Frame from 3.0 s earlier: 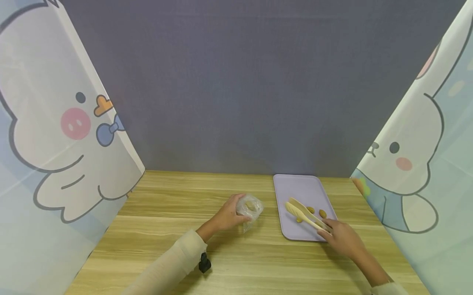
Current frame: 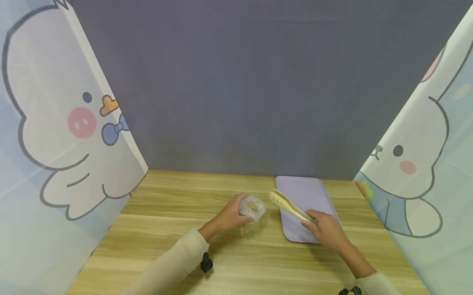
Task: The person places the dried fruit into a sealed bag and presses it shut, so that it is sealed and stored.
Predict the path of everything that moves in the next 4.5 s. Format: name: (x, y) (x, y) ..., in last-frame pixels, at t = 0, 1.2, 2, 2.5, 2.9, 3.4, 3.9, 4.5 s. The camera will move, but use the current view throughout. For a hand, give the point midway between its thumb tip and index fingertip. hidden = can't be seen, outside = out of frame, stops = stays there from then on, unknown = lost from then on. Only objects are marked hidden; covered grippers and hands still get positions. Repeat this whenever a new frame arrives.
yellow tongs: (291, 207) (275, 206) (296, 206) (313, 209) (321, 212) (324, 216) stops
right hand: (305, 222) (287, 221) (310, 221) (326, 225) (334, 228) (338, 232) stops

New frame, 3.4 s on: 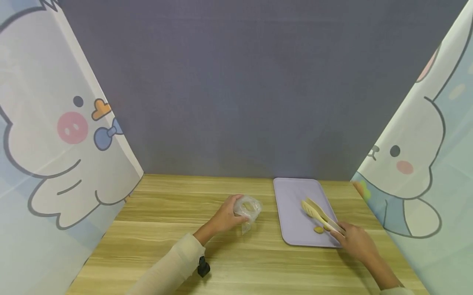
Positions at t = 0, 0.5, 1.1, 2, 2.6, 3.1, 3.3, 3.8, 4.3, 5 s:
yellow tongs: (323, 218) (324, 219) (324, 220) (319, 215) (309, 212) (300, 210) (295, 208) (288, 207) (277, 209) (277, 210)
right hand: (337, 234) (338, 235) (338, 236) (331, 231) (322, 226) (313, 225) (309, 223) (301, 221) (290, 224) (290, 224)

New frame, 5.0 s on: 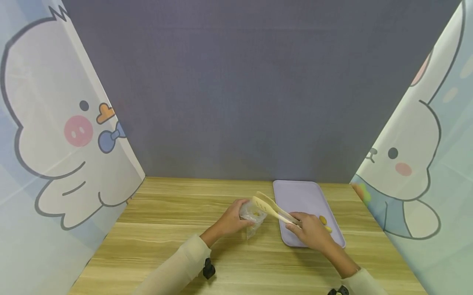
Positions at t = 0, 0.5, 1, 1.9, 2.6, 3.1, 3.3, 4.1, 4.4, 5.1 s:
yellow tongs: (276, 211) (288, 211) (300, 213) (319, 216) (332, 221) (336, 225) (336, 225) (335, 224) (331, 221) (318, 217)
right hand: (289, 225) (302, 226) (314, 228) (333, 232) (347, 238) (351, 241) (352, 242) (349, 240) (345, 238) (330, 232)

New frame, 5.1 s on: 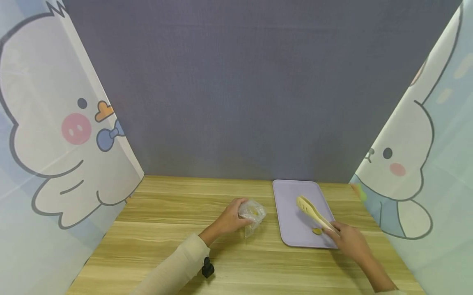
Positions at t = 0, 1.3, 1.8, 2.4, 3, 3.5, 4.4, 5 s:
yellow tongs: (317, 216) (287, 209) (277, 211) (273, 210) (284, 211) (300, 214) (320, 223) (326, 231)
right hand: (329, 232) (300, 225) (288, 225) (286, 225) (296, 227) (312, 229) (335, 239) (341, 249)

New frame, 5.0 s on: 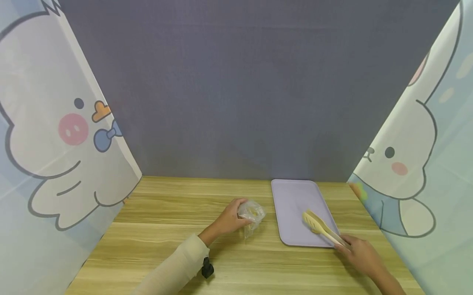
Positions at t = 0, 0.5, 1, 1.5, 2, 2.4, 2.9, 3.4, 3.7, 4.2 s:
yellow tongs: (325, 230) (325, 232) (325, 230) (319, 224) (307, 216) (298, 212) (282, 210) (273, 209) stops
right hand: (340, 248) (340, 250) (340, 248) (333, 240) (320, 232) (310, 227) (296, 224) (285, 223) stops

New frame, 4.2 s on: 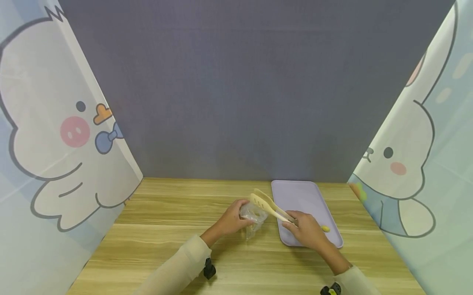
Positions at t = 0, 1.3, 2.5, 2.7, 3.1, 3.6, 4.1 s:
yellow tongs: (272, 208) (311, 215) (340, 231) (339, 231) (335, 232) (334, 230) (327, 222)
right hand: (284, 224) (325, 231) (356, 248) (355, 248) (351, 249) (350, 246) (340, 238)

